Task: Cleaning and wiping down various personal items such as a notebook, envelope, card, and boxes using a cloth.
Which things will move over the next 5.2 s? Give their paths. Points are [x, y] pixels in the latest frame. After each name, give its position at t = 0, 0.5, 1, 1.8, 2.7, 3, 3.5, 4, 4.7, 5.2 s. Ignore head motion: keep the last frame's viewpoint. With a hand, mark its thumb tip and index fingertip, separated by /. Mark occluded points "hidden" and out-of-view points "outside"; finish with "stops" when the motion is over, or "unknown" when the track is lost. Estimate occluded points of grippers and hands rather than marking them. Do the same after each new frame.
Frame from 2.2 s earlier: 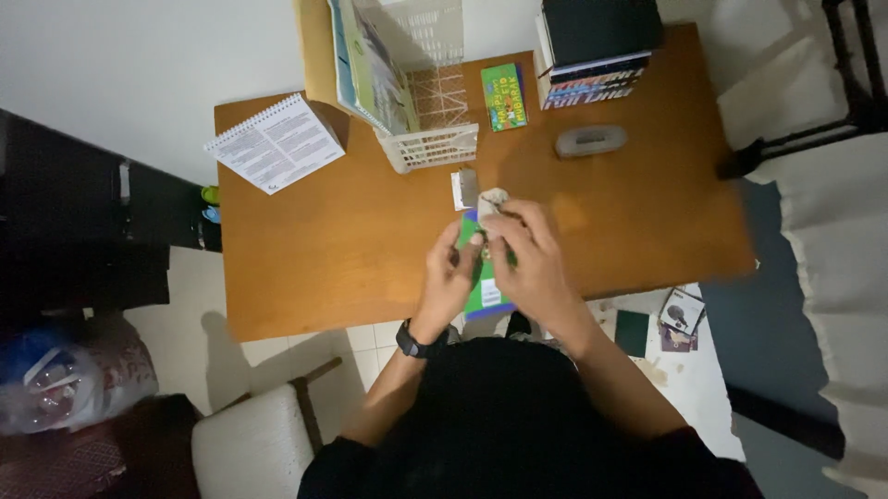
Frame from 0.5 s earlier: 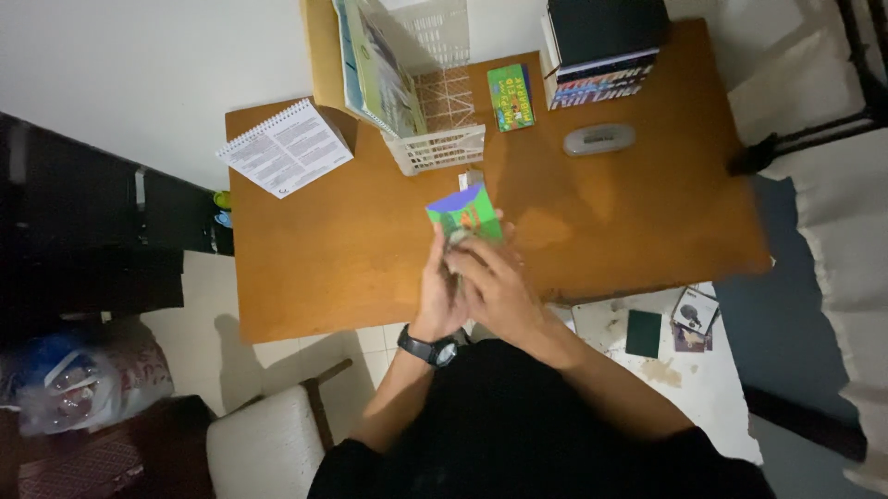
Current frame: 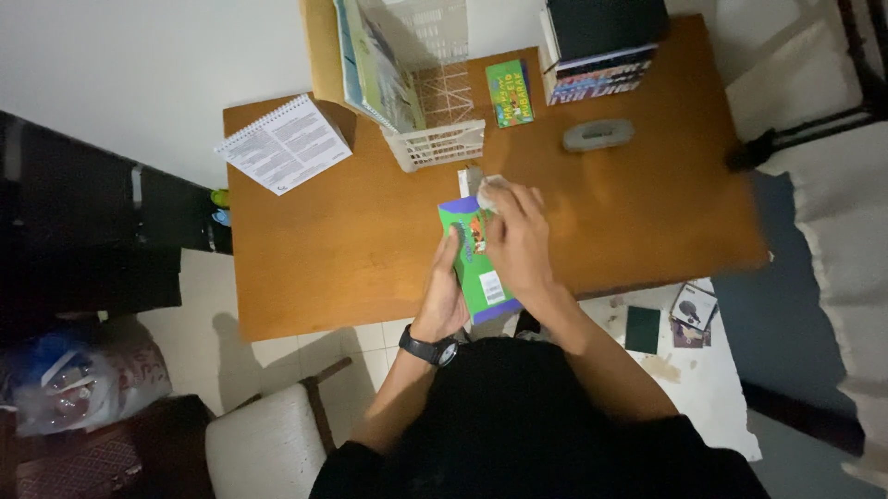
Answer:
green Eid envelope: [479, 259] [439, 222] [418, 227] [421, 250] [396, 261] [423, 262] [492, 223] [522, 147] [507, 101] [507, 102]
crumpled grey-white cloth: [491, 191] [453, 257] [456, 275] [439, 235] [469, 242] stops
left hand: [450, 229]/[476, 214] [401, 213]/[438, 188] [376, 217]/[384, 182] [371, 231]/[429, 217] [361, 238]/[380, 233] [398, 230]/[399, 218] [479, 173]/[502, 171] [523, 149]/[508, 141] [514, 113]/[493, 92] [514, 116]/[499, 89]
right hand: [487, 222]/[473, 198] [473, 282]/[456, 265] [469, 297]/[454, 281] [435, 263]/[422, 242] [466, 253]/[454, 238] [469, 257]/[466, 246] [507, 225]/[505, 220] [553, 137]/[553, 132] [528, 81]/[534, 79] [525, 87]/[532, 80]

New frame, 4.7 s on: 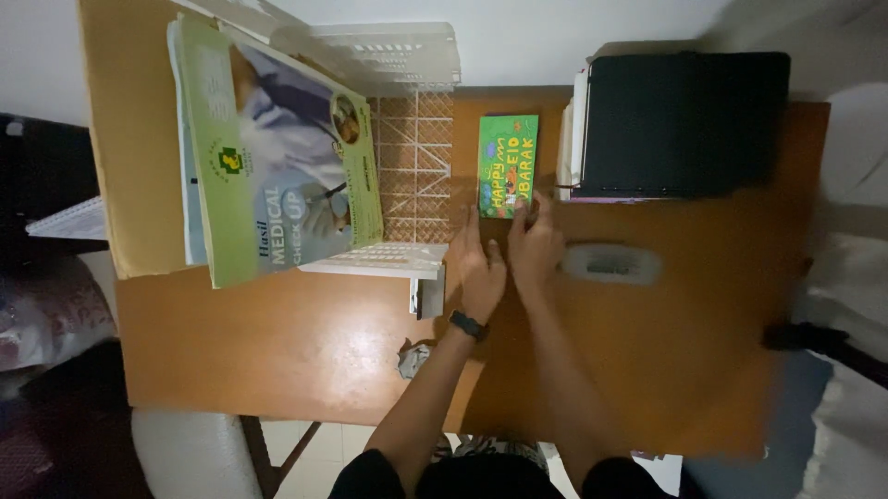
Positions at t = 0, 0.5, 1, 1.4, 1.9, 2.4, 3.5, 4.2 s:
left hand: [491, 240]/[470, 206] [490, 244]/[477, 206] [492, 243]/[477, 202] [495, 242]/[477, 203] [487, 392]/[493, 366] outside [618, 492]/[614, 471] [629, 488]/[621, 467]
right hand: [521, 201]/[532, 193] [517, 202]/[532, 188] [517, 204]/[526, 185] [519, 207]/[535, 192] [524, 368]/[526, 349] outside outside [623, 464]/[630, 468]

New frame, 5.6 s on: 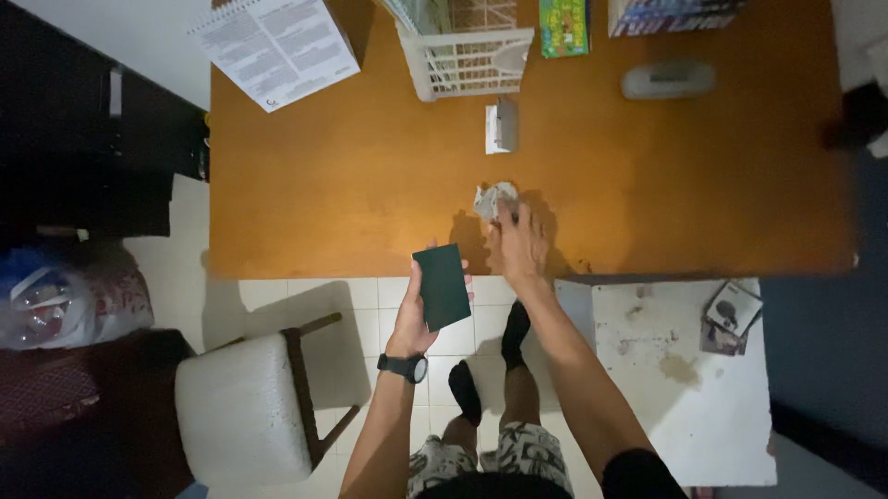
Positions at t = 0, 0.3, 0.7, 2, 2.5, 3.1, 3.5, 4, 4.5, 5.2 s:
crumpled grey-white cloth: [495, 201] [498, 218] [469, 245] [564, 192] [529, 197] [545, 176] [507, 196] [560, 169] [488, 181] [535, 187]
small dark green notebook: [443, 286] [442, 274] [489, 236] [511, 229] [499, 215] [514, 185] [520, 163] [499, 175] [514, 189] [492, 190]
left hand: [411, 263]/[440, 242] [403, 244]/[438, 229] [440, 204]/[496, 187] [520, 206]/[512, 205] [530, 206]/[525, 198] [515, 199]/[517, 175] [507, 193]/[508, 154] [510, 164]/[480, 119] [449, 131]/[527, 125] [475, 170]/[474, 152]
right hand: [496, 225]/[503, 205] [510, 228]/[509, 216] [489, 255]/[485, 230] [557, 194]/[561, 173] [541, 184]/[545, 151] [573, 182]/[560, 126] [549, 211]/[521, 129] [570, 175]/[565, 148] [501, 193]/[492, 127] [551, 192]/[533, 139]

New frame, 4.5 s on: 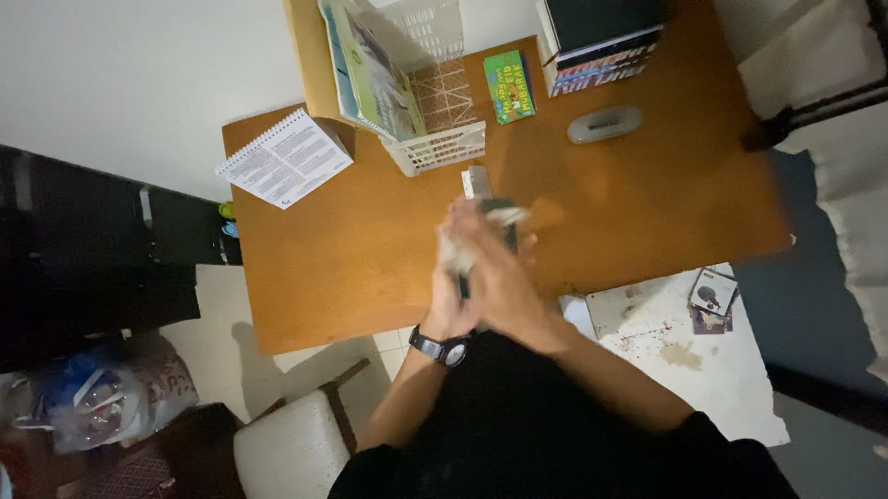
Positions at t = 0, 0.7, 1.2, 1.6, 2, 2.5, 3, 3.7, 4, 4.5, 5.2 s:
crumpled grey-white cloth: [469, 243] [507, 236] [518, 216] [542, 196] [489, 256] [482, 252] [478, 230] [469, 272] [468, 249] [471, 246] [476, 244]
small dark green notebook: [491, 243] [472, 244] [482, 237] [478, 242] [454, 228] [427, 222] [460, 226] [390, 263] [400, 276] [480, 236] [525, 104]
left hand: [432, 227]/[489, 208] [458, 244]/[453, 230] [470, 255]/[456, 252] [476, 249]/[478, 234] [450, 236]/[454, 220] [413, 233]/[401, 212] [433, 242]/[475, 225] [365, 261]/[377, 249] [383, 269]/[383, 257] [469, 221]/[474, 220] [526, 124]/[511, 110]
right hand: [483, 259]/[464, 215] [521, 245]/[496, 211] [527, 229]/[512, 188] [528, 220]/[519, 188] [501, 279]/[473, 246] [510, 261]/[497, 225] [479, 260]/[452, 230] [474, 272]/[467, 253] [471, 262]/[467, 239] [505, 252]/[506, 243] [551, 101]/[548, 96]

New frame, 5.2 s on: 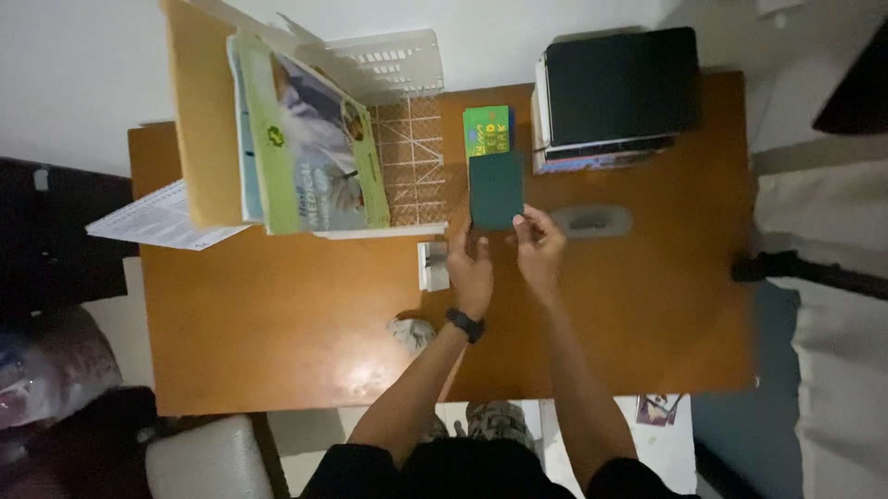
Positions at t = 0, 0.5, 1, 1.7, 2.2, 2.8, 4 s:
small dark green notebook: [495, 190] [488, 163] [485, 160] [490, 151] stops
left hand: [482, 238]/[469, 215] [483, 200]/[467, 178] [481, 195]/[464, 176] [487, 207]/[466, 186] [493, 411]/[498, 392] outside [679, 448]/[681, 429]
right hand: [517, 217]/[516, 205] [509, 182]/[512, 174] [505, 183]/[513, 169] [504, 199]/[515, 182] [536, 386]/[536, 372] outside [720, 461]/[720, 455]

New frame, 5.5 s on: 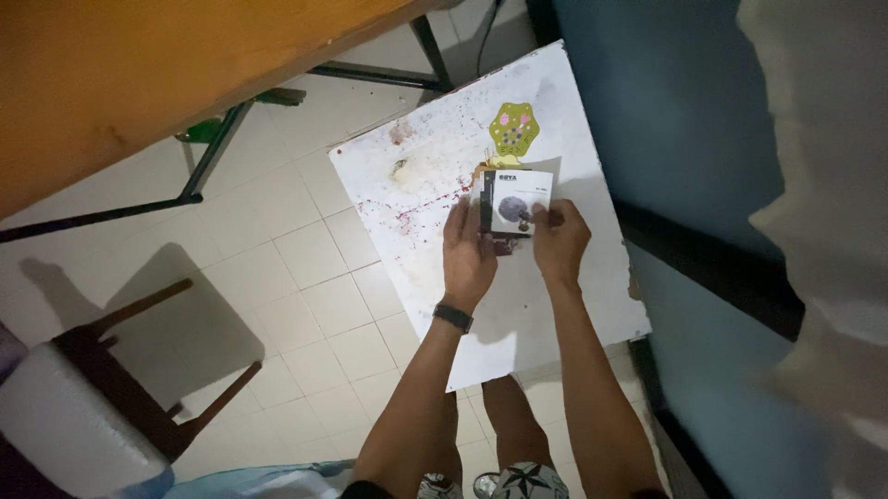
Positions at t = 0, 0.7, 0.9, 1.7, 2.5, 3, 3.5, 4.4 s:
white BOYA card with microphone picture: [520, 202] [430, 271] [339, 272] [44, 216] outside outside outside outside
small stack of dark cards: [487, 202] [488, 181] stops
left hand: [483, 237]/[474, 201] [376, 285]/[397, 278] [218, 297]/[247, 285] outside outside outside outside outside
right hand: [538, 208]/[543, 212] [418, 299]/[422, 302] [282, 314]/[295, 307] outside outside outside outside outside

